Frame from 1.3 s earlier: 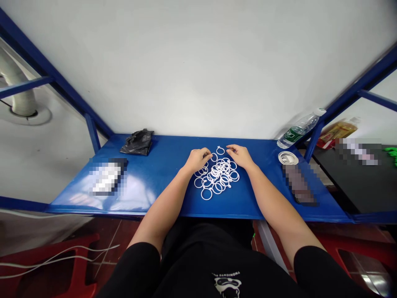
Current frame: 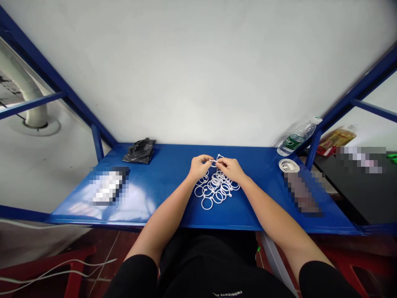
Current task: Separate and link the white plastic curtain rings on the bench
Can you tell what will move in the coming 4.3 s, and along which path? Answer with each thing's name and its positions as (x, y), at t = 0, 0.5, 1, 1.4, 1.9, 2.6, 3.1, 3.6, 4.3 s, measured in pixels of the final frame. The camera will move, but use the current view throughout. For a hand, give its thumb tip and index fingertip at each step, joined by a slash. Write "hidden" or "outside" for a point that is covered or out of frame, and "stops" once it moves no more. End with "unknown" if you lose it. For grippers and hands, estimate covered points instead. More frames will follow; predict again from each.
white plastic curtain ring: (213, 162) (215, 159) (222, 159) (219, 153) stops
left hand: (210, 161)/(213, 160) (208, 160)/(213, 155) (217, 171)/(218, 167) (220, 173)/(222, 173) (218, 169)/(218, 168) (215, 170)/(216, 168) (215, 165)/(216, 158) (215, 163)/(216, 164) (219, 164)/(218, 163)
right hand: (217, 163)/(216, 166) (217, 162)/(217, 164) (227, 159)/(225, 157) (221, 161)/(220, 163) (224, 160)/(221, 159) (221, 166)/(219, 167) (219, 162)/(218, 162) (218, 164)/(216, 164) (222, 162)/(216, 163)

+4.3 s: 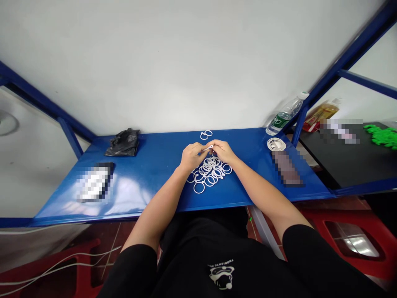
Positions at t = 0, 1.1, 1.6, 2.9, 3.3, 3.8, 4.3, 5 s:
white plastic curtain ring: (208, 149) (211, 139) stops
white plastic curtain ring: hidden (217, 154) (217, 154) (208, 151) (208, 151) (211, 138) (207, 142) (207, 142)
right hand: (212, 147)/(206, 148) (216, 153)/(215, 151) (220, 153)/(217, 152) (210, 149)/(207, 150) (213, 149)/(208, 152) (215, 139)/(212, 137) (219, 151)/(216, 147) (224, 153)/(220, 153)

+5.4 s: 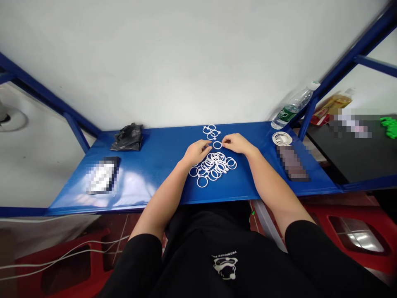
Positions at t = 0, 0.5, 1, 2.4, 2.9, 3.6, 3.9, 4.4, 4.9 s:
white plastic curtain ring: (217, 145) (211, 148) (213, 147) (212, 136) (212, 136) (212, 136) (212, 136) hidden hidden
white plastic curtain ring: hidden hidden hidden (198, 157) (199, 155) (201, 153) (209, 146) (212, 145) (217, 141)
left hand: (211, 148)/(212, 142) (212, 145)/(210, 149) (215, 147)/(211, 152) (197, 147)/(201, 147) (199, 146)/(198, 147) (199, 151)/(204, 150) (207, 144)/(211, 142) (212, 146)/(210, 147) (211, 148)/(210, 146)
right hand: (223, 146)/(221, 147) (213, 145)/(212, 144) (217, 146)/(214, 146) (218, 150)/(213, 147) (213, 155)/(216, 156) (216, 152)/(214, 152) (213, 146)/(210, 145) (216, 144)/(214, 143) (221, 139)/(216, 137)

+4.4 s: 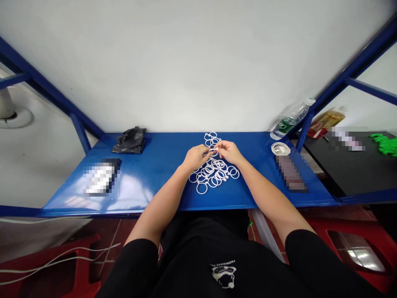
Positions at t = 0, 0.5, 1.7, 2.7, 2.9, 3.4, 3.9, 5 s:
white plastic curtain ring: (213, 151) (218, 148) (211, 151) (198, 142) (197, 139) stops
white plastic curtain ring: hidden hidden (210, 159) (210, 159) (210, 159) (210, 155) (210, 151) (195, 144)
left hand: (213, 152)/(211, 153) (211, 154)/(210, 152) (209, 148)/(211, 145) (201, 146)/(200, 140) (203, 148)/(202, 143) (209, 157)/(211, 152) (210, 153)/(211, 155) (213, 158)/(215, 154)
right hand: (217, 150)/(215, 149) (222, 145)/(217, 144) (216, 149)/(213, 151) (215, 153)/(211, 152) (216, 154)/(209, 156) (212, 153)/(210, 153) (214, 152)/(210, 151) (218, 146)/(214, 144)

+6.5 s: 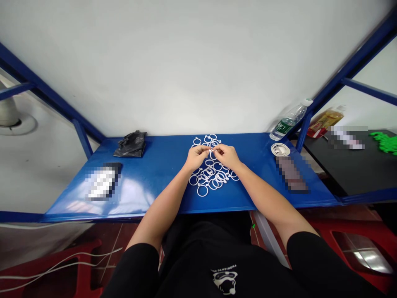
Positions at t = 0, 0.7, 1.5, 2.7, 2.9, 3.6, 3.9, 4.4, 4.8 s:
white plastic curtain ring: (212, 153) (210, 153) (215, 145) (215, 145) (214, 145) hidden hidden hidden hidden
white plastic curtain ring: hidden hidden hidden (211, 160) (210, 159) (211, 151) stops
left hand: (210, 151)/(211, 150) (208, 152)/(209, 151) (210, 157)/(211, 153) (210, 157)/(208, 158) (210, 156)/(208, 157) (210, 151)/(211, 154) (209, 151)/(211, 154) (208, 152)/(210, 146) (206, 150)/(207, 150)
right hand: (214, 151)/(212, 151) (211, 153)/(211, 155) (215, 149)/(216, 142) (215, 144)/(217, 141) (220, 140)/(221, 139) (214, 149)/(211, 150) (217, 151)/(208, 149) (218, 149)/(210, 140) (222, 152)/(218, 149)

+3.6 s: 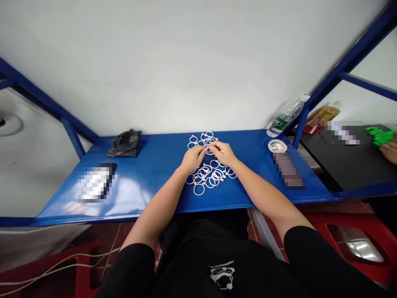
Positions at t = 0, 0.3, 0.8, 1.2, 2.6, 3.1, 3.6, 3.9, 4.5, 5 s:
white plastic curtain ring: hidden hidden hidden hidden (208, 154) (193, 146) (190, 145) stops
white plastic curtain ring: hidden hidden hidden (213, 163) (213, 163) (213, 163) (214, 161) (211, 155) stops
left hand: (207, 149)/(208, 152) (206, 149)/(208, 152) (204, 150)/(206, 144) (202, 148)/(204, 148) (210, 154)/(207, 160) (199, 145)/(199, 146) (199, 146)/(200, 143) (210, 153)/(209, 156) (206, 152)/(207, 157) (206, 152)/(208, 155)
right hand: (211, 147)/(208, 148) (213, 149)/(205, 147) (214, 147)/(207, 138) (219, 149)/(215, 147) (212, 153)/(209, 153) (214, 153)/(208, 149) (215, 158)/(214, 159) (212, 153)/(210, 154) stops

